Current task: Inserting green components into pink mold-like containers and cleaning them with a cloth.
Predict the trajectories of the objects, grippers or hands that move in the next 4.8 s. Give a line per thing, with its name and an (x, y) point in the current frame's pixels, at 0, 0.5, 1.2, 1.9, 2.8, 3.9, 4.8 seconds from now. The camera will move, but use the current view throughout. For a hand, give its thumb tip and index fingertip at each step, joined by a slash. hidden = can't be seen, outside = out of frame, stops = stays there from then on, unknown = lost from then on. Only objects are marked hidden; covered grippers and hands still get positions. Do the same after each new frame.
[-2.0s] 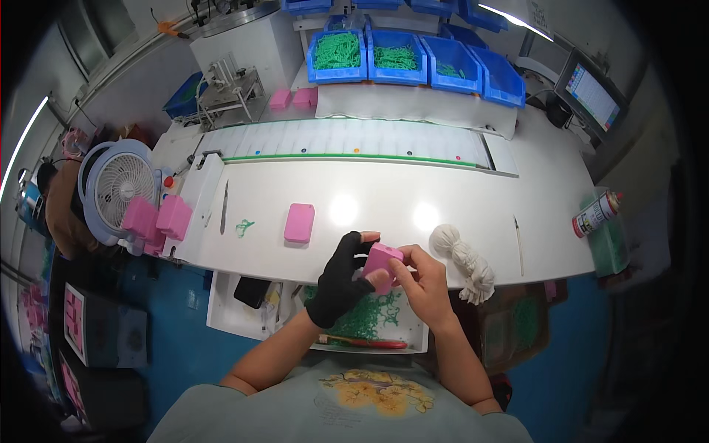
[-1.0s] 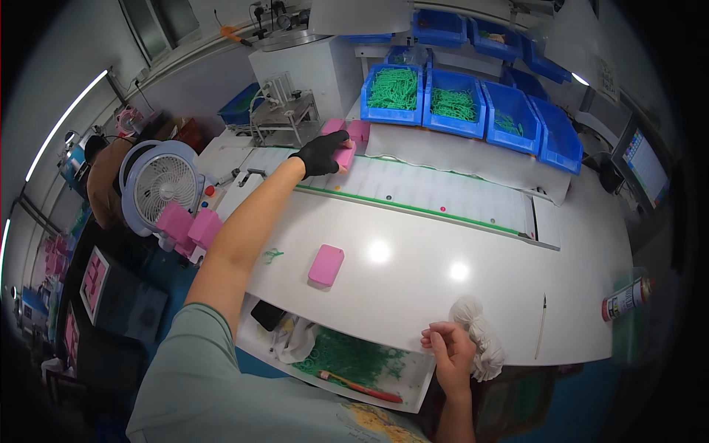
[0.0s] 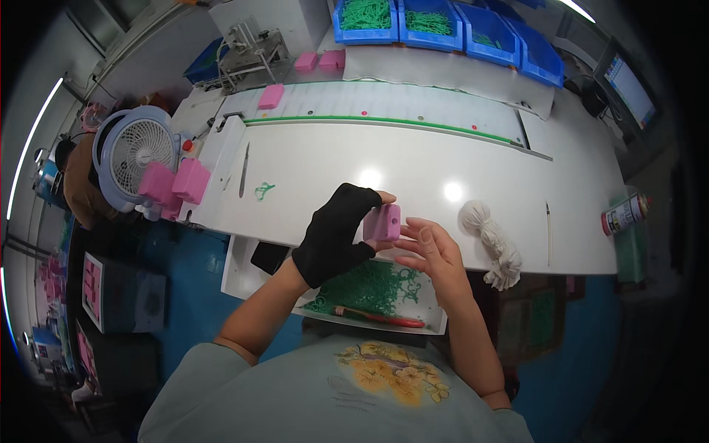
pink silicone mold: (382, 224) (416, 231) (430, 244) (403, 251) (383, 261) (375, 274) (360, 248)
green forked comb-like component: hidden hidden hidden hidden (392, 262) (382, 275) (377, 259)
left hand: (381, 242)/(389, 199) (412, 251)/(407, 227) (413, 249)/(412, 211) (411, 288)/(398, 227) (390, 293)/(374, 237) (378, 310)/(364, 250) (336, 250)/(384, 233)
right hand: (422, 225)/(408, 222) (422, 237)/(419, 221) (434, 240)/(435, 236) (418, 242)/(397, 244) (401, 265)/(397, 268) (402, 260)/(392, 258) (389, 271)/(391, 268)

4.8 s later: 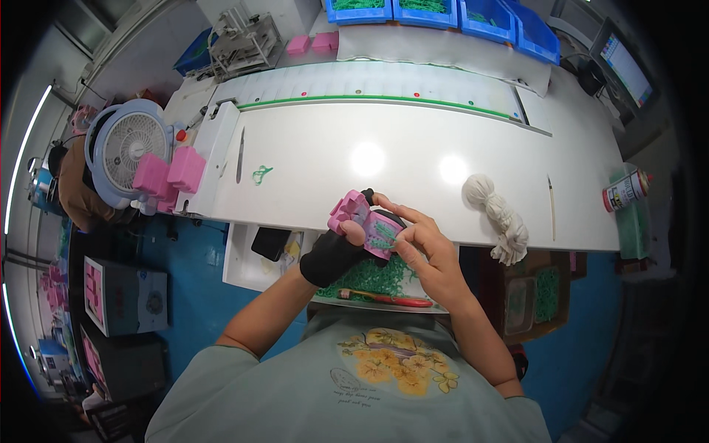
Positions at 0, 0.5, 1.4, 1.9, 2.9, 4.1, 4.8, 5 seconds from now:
pink silicone mold: (366, 224) (317, 191) (348, 205) (339, 193) (373, 203) (404, 199) (414, 213) (415, 216)
green forked comb-like component: (383, 235) (410, 222) (406, 223) (433, 178) outside hidden hidden hidden
white knotted cloth bundle: (498, 217) (498, 217) (498, 217) (498, 217) (498, 217) (455, 183) (500, 207) (500, 207)
left hand: (341, 226)/(389, 209) (322, 189)/(346, 188) (354, 200)/(386, 199) (337, 190)/(360, 179) (379, 232)/(372, 198) (399, 216)/(383, 188) (392, 199)/(410, 204) (393, 200)/(409, 203)
right hand: (396, 247)/(397, 245) (422, 231)/(416, 230) (415, 235)/(422, 238) (446, 195)/(449, 193) outside (465, 209)/(463, 184) (410, 227)/(421, 212) (408, 228)/(418, 211)

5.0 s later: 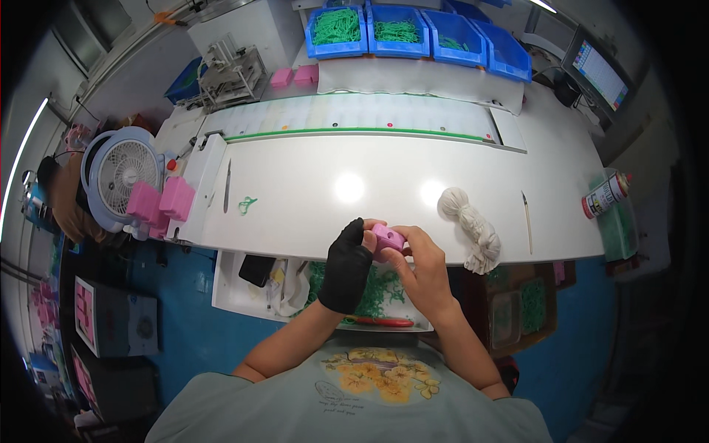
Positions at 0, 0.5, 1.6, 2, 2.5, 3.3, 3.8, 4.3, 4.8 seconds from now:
pink silicone mold: (387, 240) (389, 247) (340, 116) (385, 120) (411, 118) (303, 116) (239, 123) stops
thin wooden brush: (527, 221) (527, 221) (527, 221) (527, 221) (527, 221) (527, 221) (572, 205) stops
left hand: (366, 227)/(383, 228) (394, 257)/(387, 235) (343, 125)/(341, 98) (388, 128)/(391, 101) (417, 124)/(418, 97) (439, 112)/(437, 94) (456, 110)/(460, 94) (468, 99)/(463, 89) (477, 106)/(470, 94)
right hand: (381, 252)/(391, 236) (394, 247)/(399, 234) (421, 257)/(419, 243) (420, 257)/(414, 243) (448, 263)/(444, 251) (550, 167)/(552, 171) (567, 214)/(572, 213) (532, 109)/(531, 104) (500, 83)/(500, 83)

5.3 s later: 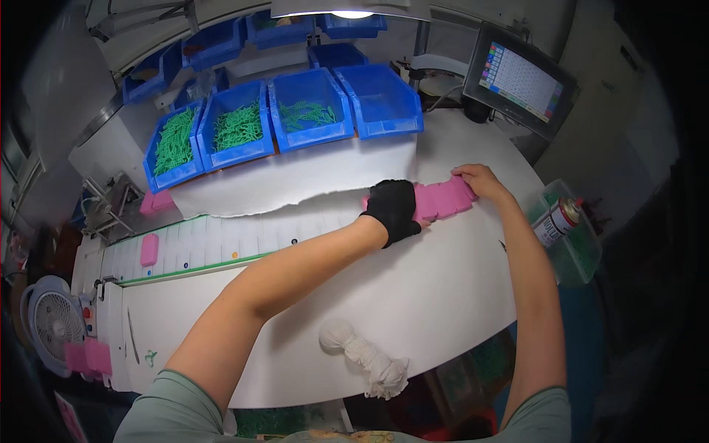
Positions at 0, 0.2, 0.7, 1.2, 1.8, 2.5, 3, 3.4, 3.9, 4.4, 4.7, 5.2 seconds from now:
row of pink silicone molds: (432, 202) (435, 246) (281, 313) (211, 350) stops
pink silicone mold: hidden hidden hidden (249, 325) (268, 367) (263, 402) (275, 399) (282, 400) (269, 411) (246, 410) (247, 417) (248, 419)
green looped ring component: hidden hidden hidden hidden hidden hidden hidden hidden (269, 407) (252, 410) (255, 418) (256, 422)
left hand: (423, 227)/(404, 197) (419, 273)/(403, 229) (269, 325)/(251, 279) (267, 345)/(235, 295) (287, 397)/(261, 331) (263, 418)/(244, 393) (270, 409)/(268, 396) (272, 407)/(272, 397) (280, 420)/(251, 397) (271, 431)/(239, 398) (269, 439)/(244, 404) (269, 440)/(235, 412)
right hand: (460, 175)/(453, 172) (471, 207)/(460, 201) (357, 263)/(341, 250) (359, 354)/(368, 317) (372, 375)/(375, 361) (269, 406)/(265, 386) (277, 406)/(269, 390) (289, 400)/(286, 380) (277, 402)/(265, 392) (273, 408)/(269, 402) (278, 414)/(270, 409) (285, 414)/(276, 416)

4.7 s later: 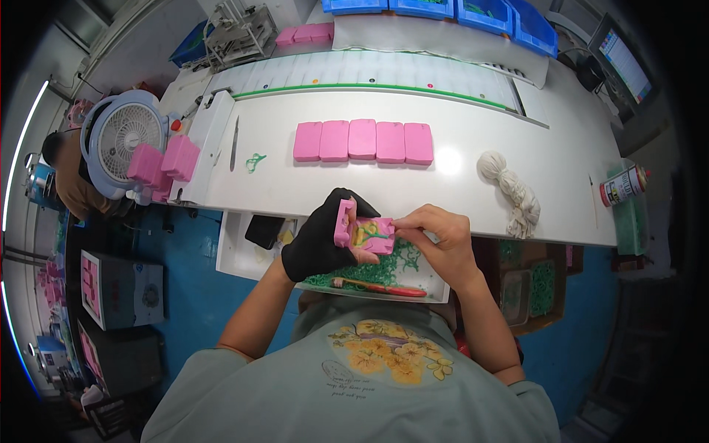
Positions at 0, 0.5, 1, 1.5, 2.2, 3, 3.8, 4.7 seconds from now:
pink silicone mold: (364, 230) (364, 234) (366, 236) (368, 244) (366, 241) (351, 237) (353, 214) (355, 206)
green looped ring component: (373, 234) (371, 239) (373, 233) (375, 240) (373, 236) (376, 252) (372, 217) (374, 212)
left hand: (376, 265)/(363, 217) (372, 269)/(353, 223) (374, 258)/(357, 218) (375, 265)/(362, 224) (372, 259)/(365, 219) (299, 232)/(373, 225) (342, 232)/(368, 200) (342, 201)/(362, 190)
right hand: (403, 231)/(400, 221) (407, 236)/(402, 232) (391, 241)/(390, 238) (386, 244)/(388, 248) (390, 250)/(388, 244) (393, 246)/(382, 245) (391, 222)/(399, 216) (386, 209)/(387, 220)

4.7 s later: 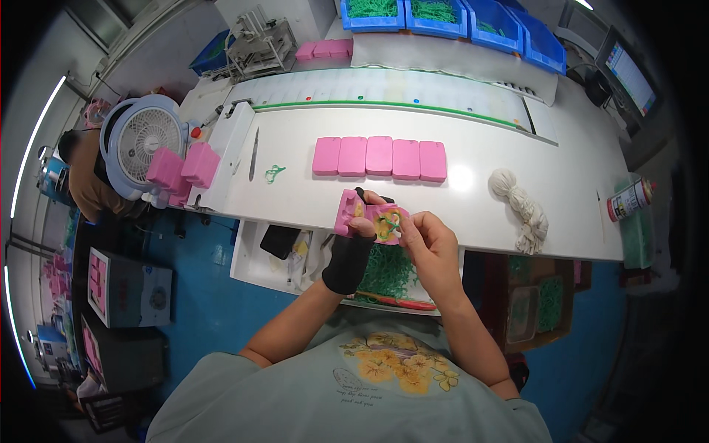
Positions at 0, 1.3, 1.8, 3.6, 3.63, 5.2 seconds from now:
pink silicone mold: (371, 219) (368, 213) (359, 207) (359, 207) (359, 207) (356, 214)
green looped ring component: (389, 226) (417, 213) (418, 218) (394, 239) (394, 239) (647, 251)
left hand: (359, 214)/(377, 205) (378, 217)/(353, 199) (403, 245)/(387, 198) (395, 246)/(396, 233) (395, 246)/(396, 233) (351, 237)/(347, 192)
right hand: (400, 223)/(401, 234) (433, 211)/(428, 225) (435, 219)/(425, 228) (418, 239)/(412, 243) (418, 238)/(412, 243) (649, 259)/(645, 257)

